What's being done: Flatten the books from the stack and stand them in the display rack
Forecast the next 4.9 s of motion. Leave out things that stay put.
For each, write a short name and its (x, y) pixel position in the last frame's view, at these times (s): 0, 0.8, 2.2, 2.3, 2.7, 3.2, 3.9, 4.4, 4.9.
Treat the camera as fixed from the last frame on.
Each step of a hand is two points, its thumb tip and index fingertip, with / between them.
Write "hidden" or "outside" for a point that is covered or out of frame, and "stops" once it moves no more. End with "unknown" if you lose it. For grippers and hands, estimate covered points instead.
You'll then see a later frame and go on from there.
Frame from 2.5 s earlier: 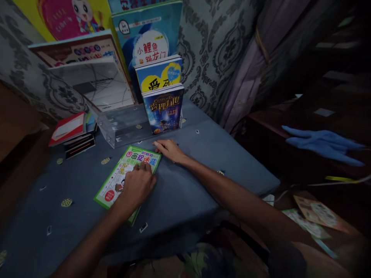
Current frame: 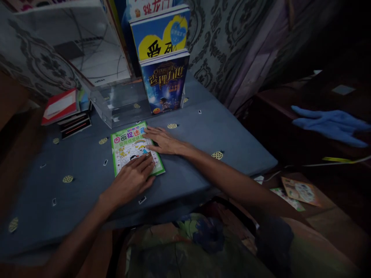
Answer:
left hand: (153, 175)/(156, 166) (152, 173)/(156, 164) (139, 132)/(143, 121) (139, 132)/(142, 121) (124, 138)/(126, 129) (117, 142)/(119, 134) (117, 142)/(120, 134) (134, 143)/(129, 130) (145, 141)/(146, 126)
right hand: (146, 147)/(141, 137) (155, 169)/(140, 140) (141, 141)/(138, 126) (140, 140)/(138, 124) (137, 140)/(139, 125) (137, 141)/(140, 128) (156, 175)/(145, 159) stops

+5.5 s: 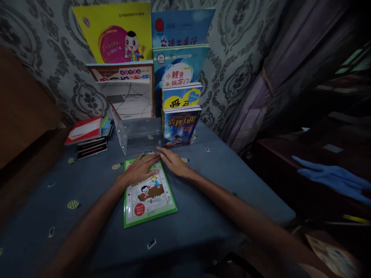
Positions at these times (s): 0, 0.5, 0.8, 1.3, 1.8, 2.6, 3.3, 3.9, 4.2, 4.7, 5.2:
green picture book: (147, 188) (146, 188) (145, 186) (146, 186) (146, 187) (140, 181) (143, 182) (141, 179) stops
left hand: (159, 171)/(162, 157) (158, 171)/(161, 158) (161, 179)/(165, 165) (167, 204)/(176, 185) (173, 232)/(185, 205) (152, 186)/(156, 171) (139, 173)/(136, 162) (137, 168)/(134, 159) (136, 167)/(132, 158) (133, 200)/(133, 180) (133, 202)/(134, 183)
right hand: (160, 156)/(155, 149) (159, 152)/(154, 149) (159, 152)/(154, 149) (158, 152)/(153, 151) (158, 153)/(154, 152) (159, 156)/(153, 152) (155, 161)/(150, 155) (152, 160)/(150, 157) (151, 164)/(150, 160) (151, 164)/(150, 159) (142, 195)/(139, 178)

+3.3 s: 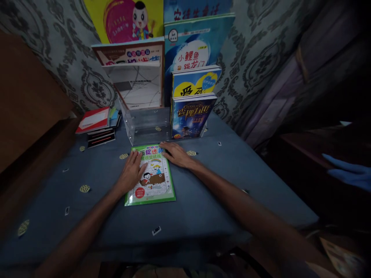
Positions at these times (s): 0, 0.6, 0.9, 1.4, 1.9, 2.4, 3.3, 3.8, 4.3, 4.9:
left hand: (146, 164)/(142, 153) (143, 159)/(141, 150) (142, 158)/(139, 149) (139, 189)/(140, 171) (140, 192)/(140, 173) (140, 191)/(141, 173) (139, 168)/(138, 154) (138, 167)/(132, 156) (148, 173)/(151, 161) (139, 164)/(135, 154)
right hand: (162, 153)/(157, 147) (159, 152)/(157, 149) (158, 156)/(157, 151) (158, 156)/(157, 151) (148, 185)/(146, 169) (143, 162)/(143, 150) (148, 180)/(150, 163) (149, 180)/(152, 163) stops

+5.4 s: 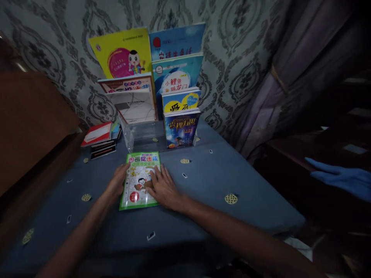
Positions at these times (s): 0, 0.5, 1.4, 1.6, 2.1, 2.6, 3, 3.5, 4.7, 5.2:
green picture book: (142, 179) (148, 180) (144, 161) (141, 157) (124, 91) (131, 98) stops
left hand: (132, 164)/(132, 165) (134, 159)/(137, 162) (137, 167)/(130, 156) (131, 160)/(127, 150) (109, 91)/(101, 85) (117, 98)/(113, 95) (119, 98)/(114, 93) (117, 92)/(118, 93) (115, 95)/(117, 93) (116, 95)/(117, 96)
right hand: (146, 188)/(150, 172) (155, 172)/(156, 161) (160, 159)/(159, 145) (160, 151)/(157, 144) (147, 88)/(145, 85) (150, 96)/(148, 92) (151, 101)/(149, 88) (148, 102)/(145, 87) (151, 107)/(146, 95) (151, 109)/(147, 96)

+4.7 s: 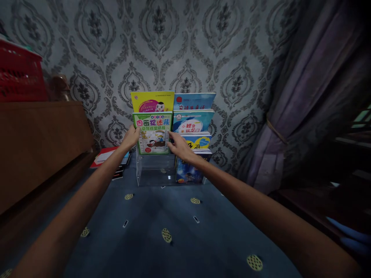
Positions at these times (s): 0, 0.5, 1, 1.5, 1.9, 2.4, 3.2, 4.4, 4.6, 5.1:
red book with white text panel: (105, 157) (105, 157) (105, 157) (105, 157) (109, 155) (109, 155) (114, 211) (161, 247) stops
left hand: (138, 127)/(139, 126) (138, 128)/(138, 128) (138, 134)/(138, 130) (114, 170)/(114, 163) (112, 165)/(114, 159) (107, 166)/(110, 165) (106, 202)/(105, 195) (142, 216)/(146, 205) stops
right hand: (167, 142)/(164, 131) (168, 144)/(165, 133) (167, 146)/(164, 135) (162, 203)/(156, 196) (162, 211)/(155, 204) (162, 211)/(155, 206) (161, 211)/(154, 207) (154, 222)/(145, 214) (148, 225)/(143, 211) (168, 220)/(165, 206)

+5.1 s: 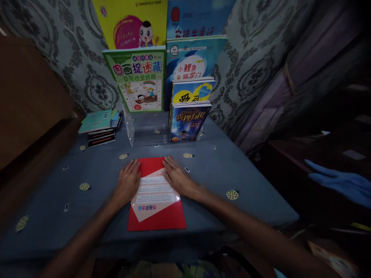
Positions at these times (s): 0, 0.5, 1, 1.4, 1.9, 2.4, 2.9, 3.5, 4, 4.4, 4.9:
red book with white text panel: (155, 192) (155, 186) (155, 185) (155, 186) (156, 186) (157, 186) (157, 186) (158, 184) (159, 185) (158, 184) (156, 185)
left hand: (138, 172)/(141, 162) (137, 169)/(139, 160) (143, 167)/(145, 159) (157, 165)/(159, 157) (170, 161)/(172, 155) (170, 162)/(175, 159) (171, 168)/(177, 164) (175, 192)/(184, 186) (177, 220)/(188, 214) (171, 196)/(179, 188) (142, 164)/(146, 160)
right hand: (163, 172)/(159, 161) (161, 166)/(157, 157) (167, 159)/(161, 153) (171, 150)/(164, 147) (172, 148)/(165, 145) (174, 147)/(167, 145) (171, 152)/(164, 148) (170, 153)/(164, 150) stops

